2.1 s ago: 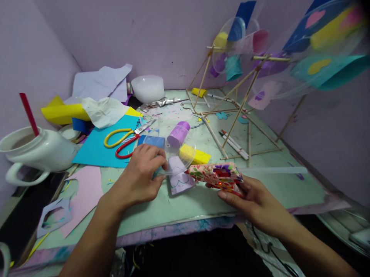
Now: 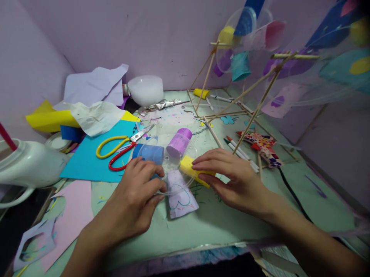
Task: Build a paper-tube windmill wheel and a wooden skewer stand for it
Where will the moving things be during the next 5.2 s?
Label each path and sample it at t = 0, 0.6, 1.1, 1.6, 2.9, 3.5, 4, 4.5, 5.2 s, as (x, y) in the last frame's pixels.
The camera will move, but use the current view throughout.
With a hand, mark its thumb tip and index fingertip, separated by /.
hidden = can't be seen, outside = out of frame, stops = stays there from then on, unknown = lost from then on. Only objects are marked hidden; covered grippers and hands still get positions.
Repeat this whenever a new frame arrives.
left hand: (157, 192)/(164, 194) (138, 163)/(139, 135) (159, 172)/(153, 151) (157, 171)/(154, 153) (157, 170)/(155, 151) (117, 151)/(116, 149) (139, 142)/(134, 141) (142, 143)/(140, 137) (143, 146)/(142, 138)
right hand: (203, 174)/(192, 172) (173, 168)/(165, 139) (164, 174)/(163, 146) unknown

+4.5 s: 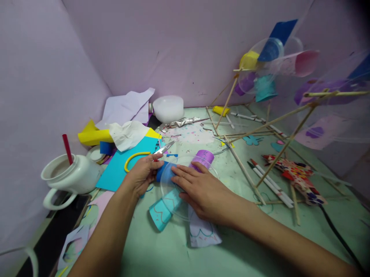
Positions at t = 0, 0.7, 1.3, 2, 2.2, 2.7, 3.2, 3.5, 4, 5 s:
windmill wheel of colored paper tubes and clear lids: (187, 185) (187, 185) (187, 185) (191, 186) (191, 185) (192, 185) (198, 191) (198, 187) (196, 186) (194, 184)
left hand: (166, 163)/(164, 155) (167, 166)/(165, 157) (167, 161)/(165, 154) (156, 228)/(143, 221) (156, 226)/(148, 214) (153, 226)/(145, 210) (163, 193)/(162, 181) (205, 193)/(204, 172) (203, 201)/(196, 173) (197, 193)/(194, 171)
right hand: (181, 193)/(171, 181) (181, 194)/(171, 180) (181, 194)/(170, 179) (189, 201)/(179, 187) (182, 211)/(170, 194) (187, 206)/(172, 196) outside outside/(210, 274) outside/(222, 235) (254, 259)/(259, 256)

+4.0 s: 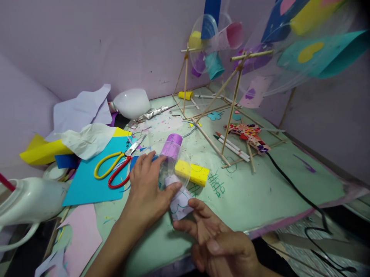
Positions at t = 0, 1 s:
left hand: (177, 181)/(166, 158) (169, 176)/(164, 157)
right hand: (210, 254)/(191, 203) (218, 212)/(224, 208)

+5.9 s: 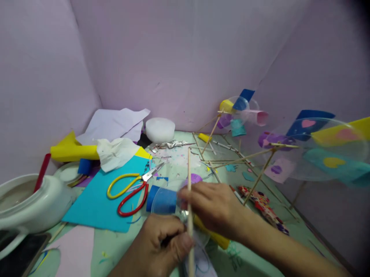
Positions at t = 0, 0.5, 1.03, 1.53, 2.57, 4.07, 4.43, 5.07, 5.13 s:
windmill wheel of colored paper tubes and clear lids: (182, 215) (183, 218) (184, 219) (185, 221) (196, 216) (172, 205) (165, 192) (173, 196) (174, 193)
wooden skewer: (190, 212) (226, 190) (215, 201) (215, 194) (238, 188) (206, 203) (184, 190) (182, 193) (184, 190)
left hand: (192, 229)/(175, 255) (154, 198)/(149, 220) (155, 204)/(150, 221) (157, 204)/(152, 220) (147, 192)/(149, 211) unknown
right hand: (193, 198)/(180, 194) (222, 195)/(210, 197) (195, 207)/(192, 210) (190, 206)/(189, 211) (218, 192)/(215, 197) (219, 203)/(198, 192) (235, 183)/(225, 181) (228, 175)/(225, 192) (231, 174)/(228, 192)

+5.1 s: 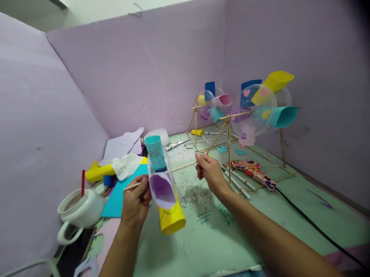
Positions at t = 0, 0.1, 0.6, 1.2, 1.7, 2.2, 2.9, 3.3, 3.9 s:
windmill wheel of colored paper tubes and clear lids: (162, 179) (162, 177) (165, 171) (167, 170) (164, 164) (161, 151) (154, 144) (156, 143) (153, 148)
wooden skewer: (163, 173) (164, 171) (166, 171) (169, 169) (166, 163) (161, 149) (156, 143) (157, 141) (156, 146)
left hand: (148, 179)/(145, 179) (146, 179)/(143, 178) (139, 175)/(135, 188) (137, 172)/(133, 190) (140, 172)/(137, 176) (129, 146)/(129, 164) (131, 153)/(129, 153) (130, 154)/(127, 149) (120, 144)/(122, 161)
right hand: (196, 153)/(200, 167) (197, 151)/(202, 165) (197, 149)/(207, 168) (199, 149)/(205, 165) (199, 148)/(198, 151) (192, 129)/(200, 145) (190, 130)/(191, 132) (190, 132)/(190, 128) (191, 125)/(197, 144)

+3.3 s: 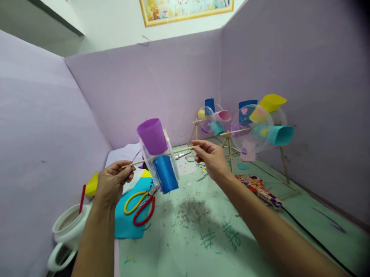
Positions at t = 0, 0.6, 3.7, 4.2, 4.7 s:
windmill wheel of colored paper tubes and clear lids: (159, 158) (156, 163) (155, 168) (157, 170) (155, 167)
wooden skewer: (160, 156) (159, 161) (161, 165) (162, 166) (164, 162)
left hand: (134, 168)/(130, 164) (124, 158)/(124, 176) unknown
right hand: (193, 147)/(192, 143) (193, 141)/(200, 159) (182, 160)/(179, 159) (185, 158)/(181, 156) (187, 154)/(187, 149)

